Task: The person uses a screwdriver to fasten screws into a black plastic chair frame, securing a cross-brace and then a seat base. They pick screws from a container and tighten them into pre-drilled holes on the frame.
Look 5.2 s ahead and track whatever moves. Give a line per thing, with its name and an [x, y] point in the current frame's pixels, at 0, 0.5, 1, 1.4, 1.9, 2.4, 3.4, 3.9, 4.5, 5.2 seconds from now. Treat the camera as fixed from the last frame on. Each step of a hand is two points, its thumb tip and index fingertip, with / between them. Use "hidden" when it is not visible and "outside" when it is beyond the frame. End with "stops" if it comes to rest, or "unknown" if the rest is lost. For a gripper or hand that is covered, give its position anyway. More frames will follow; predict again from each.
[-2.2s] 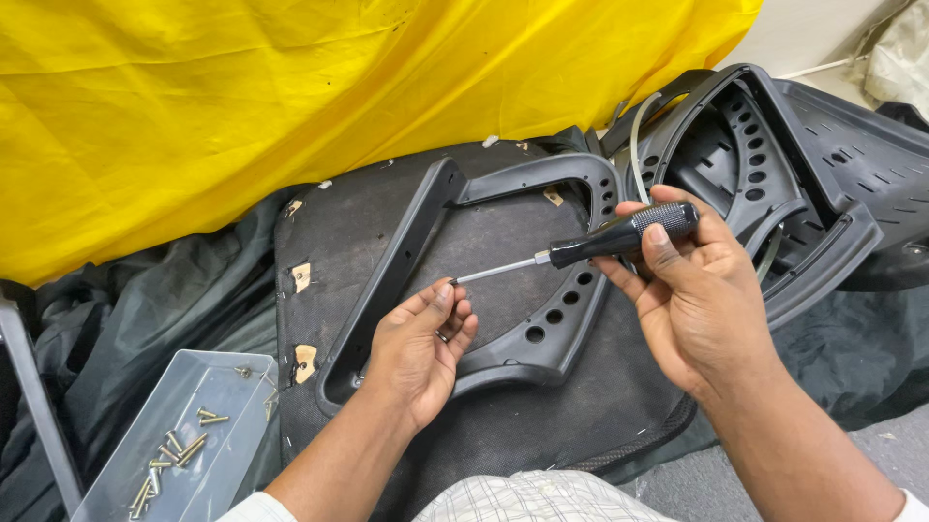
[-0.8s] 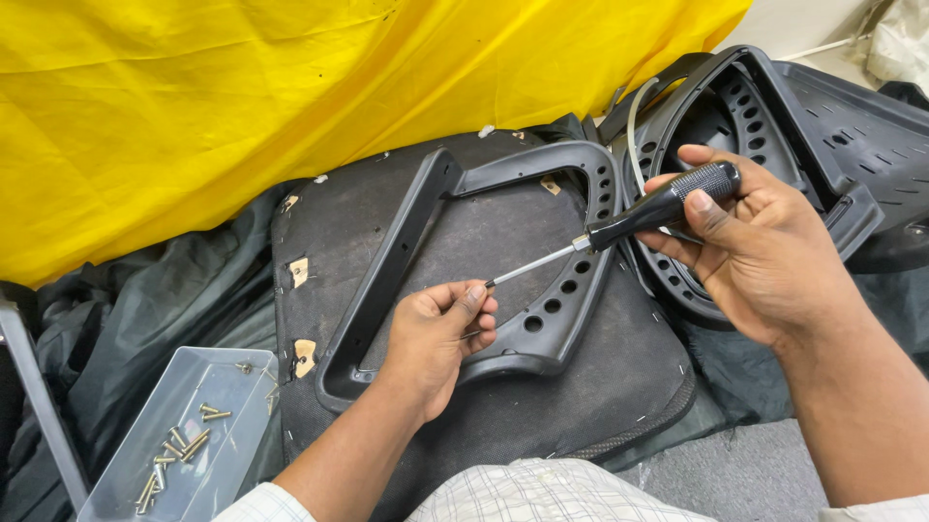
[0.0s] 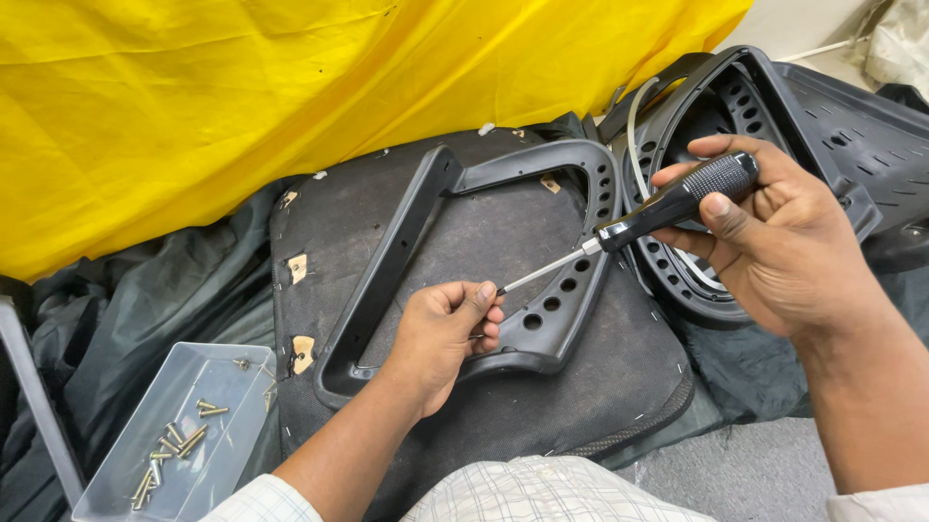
black-handled screwdriver: [639, 222] [621, 233] [642, 233] [672, 276] [601, 397] [616, 395] hidden hidden hidden [553, 233]
small dark screw: [499, 291] [480, 281] [494, 292] [505, 300] [518, 311] [511, 313] stops
left hand: [490, 287]/[502, 305] [466, 277]/[484, 294] [457, 279]/[466, 286] [412, 285]/[410, 278] [513, 314]/[514, 304] [510, 316]/[503, 302] [524, 338]/[508, 328] [525, 340]/[509, 326] [524, 342]/[506, 322] [508, 326]/[511, 328]
right hand: [709, 190]/[695, 152] [690, 206]/[685, 179] [707, 191]/[703, 164] [658, 203]/[669, 168] [522, 322]/[526, 311] [555, 312]/[549, 308] [525, 310]/[519, 309] [524, 311]/[521, 313] [527, 313]/[521, 311] [530, 227]/[498, 186]

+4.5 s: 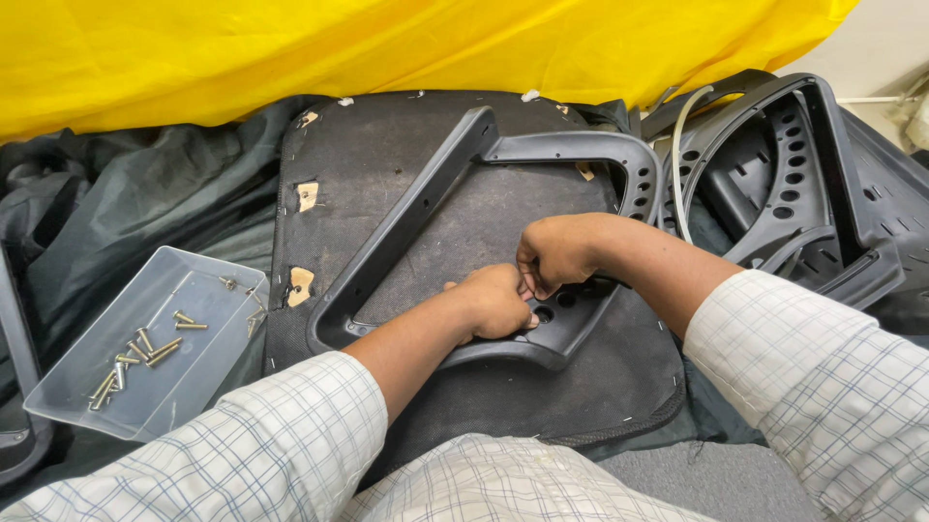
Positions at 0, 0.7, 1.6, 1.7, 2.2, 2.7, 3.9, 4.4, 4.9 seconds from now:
black-handled screwdriver: hidden [608, 221] [575, 203] [573, 204] [549, 213] [524, 223] [522, 234] [517, 261] [491, 222]
left hand: [539, 323]/[522, 301] [525, 304]/[525, 307] [523, 300]/[522, 307] [525, 300]/[520, 308] [521, 302]/[520, 311] [517, 302]/[521, 308] [527, 321]/[522, 313] [532, 319]/[528, 310] [536, 317]/[530, 303]
right hand: [547, 296]/[540, 293] [586, 209]/[564, 159] [562, 165]/[573, 117] [563, 168]/[568, 121] [556, 184]/[547, 115] [524, 186]/[506, 145] [513, 198]/[500, 170] [473, 241]/[486, 216] [446, 241]/[466, 217]

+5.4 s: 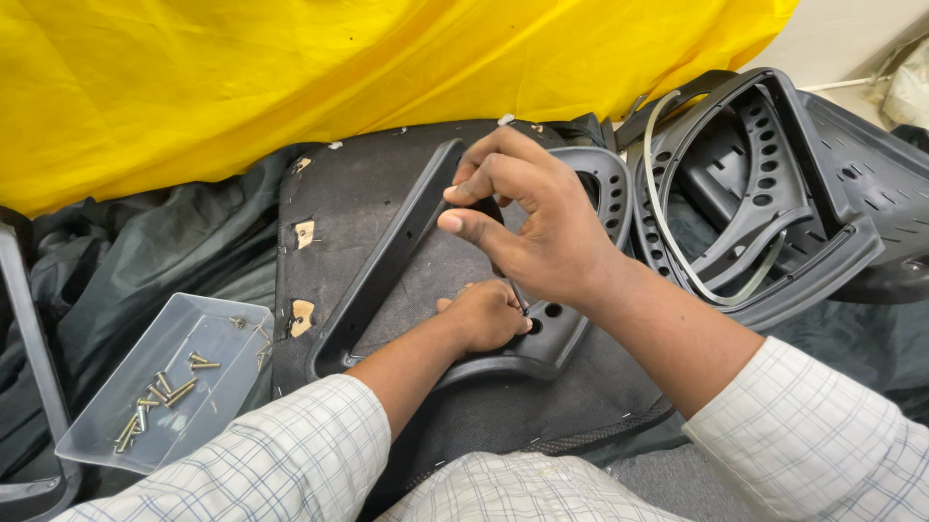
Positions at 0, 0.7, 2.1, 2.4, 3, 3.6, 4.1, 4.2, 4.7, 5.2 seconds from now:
black-handled screwdriver: [486, 218] [495, 255] [504, 234] [504, 227] [508, 220] [515, 226] [509, 219] [505, 216] [498, 254] [503, 251]
right hand: [451, 228]/[455, 204] [470, 227]/[444, 197] [489, 238]/[475, 171] [482, 238]/[470, 148] [507, 229]/[486, 147] [516, 238]/[480, 163] [500, 229]/[491, 157] [492, 231]/[487, 161] [480, 230]/[469, 177] [482, 224]/[459, 163]

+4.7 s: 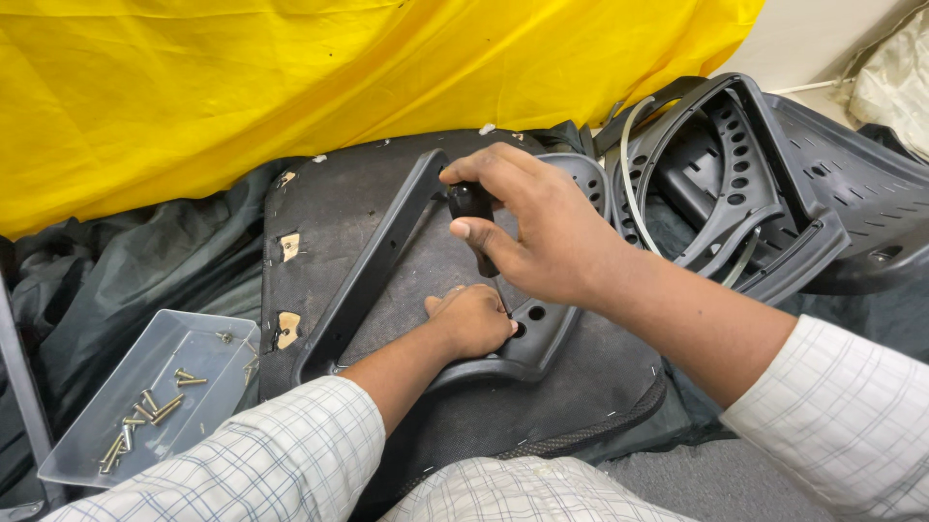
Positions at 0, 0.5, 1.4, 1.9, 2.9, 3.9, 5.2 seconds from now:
black-handled screwdriver: [482, 254] [487, 252] [497, 250] [485, 246] [500, 241] [505, 249] [486, 253]
right hand: [464, 231]/[451, 180] [466, 226]/[440, 168] [470, 222]/[463, 173] [484, 212]/[446, 186] [490, 219]/[473, 172] [473, 223]/[470, 164] [474, 231]/[438, 200]

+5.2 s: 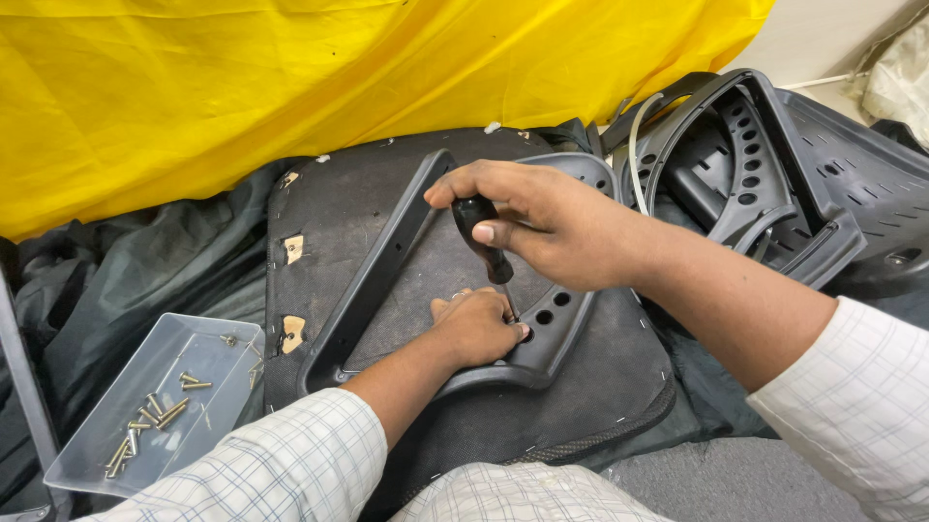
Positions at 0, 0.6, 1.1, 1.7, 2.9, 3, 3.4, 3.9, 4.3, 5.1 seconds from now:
black-handled screwdriver: [492, 257] [494, 256] [491, 255] [495, 263] [477, 276] [471, 281] [471, 242] [493, 265] [482, 253] [497, 253]
right hand: [480, 235]/[442, 203] [480, 237]/[449, 186] [489, 236]/[442, 199] [491, 248]/[442, 207] [445, 219]/[421, 248] [420, 236]/[403, 258] [455, 189]/[446, 227] [460, 218]/[459, 262] [466, 198]/[461, 245] [460, 201]/[469, 243]

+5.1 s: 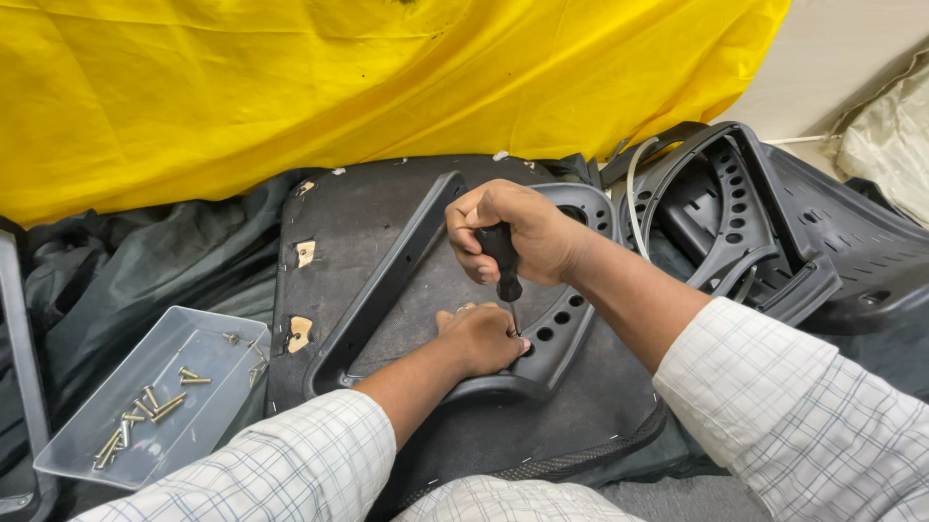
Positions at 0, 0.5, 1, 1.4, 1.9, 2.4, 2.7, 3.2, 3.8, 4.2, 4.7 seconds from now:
black-handled screwdriver: [504, 264] [514, 264] [546, 254] [610, 341] hidden hidden hidden [572, 406] [574, 402] stops
black plastic armrest frame: [404, 260] [398, 255] [404, 258] [393, 236] [409, 231] stops
left hand: [532, 348]/[511, 345] [529, 349]/[509, 353] [532, 351]/[514, 346] [467, 358]/[457, 346] [203, 347]/[208, 351] [197, 354]/[189, 365] [200, 348]/[178, 359] [200, 364]/[175, 365] [191, 377]/[180, 378] [190, 387]/[172, 388] [184, 398]/[167, 398]
right hand: [472, 213]/[478, 252] [502, 199]/[492, 237] [557, 167]/[537, 204] [525, 266]/[541, 292] [468, 357]/[484, 364] [473, 352]/[485, 366] [470, 355]/[488, 368] [467, 349]/[480, 368] [470, 341]/[479, 365] stops

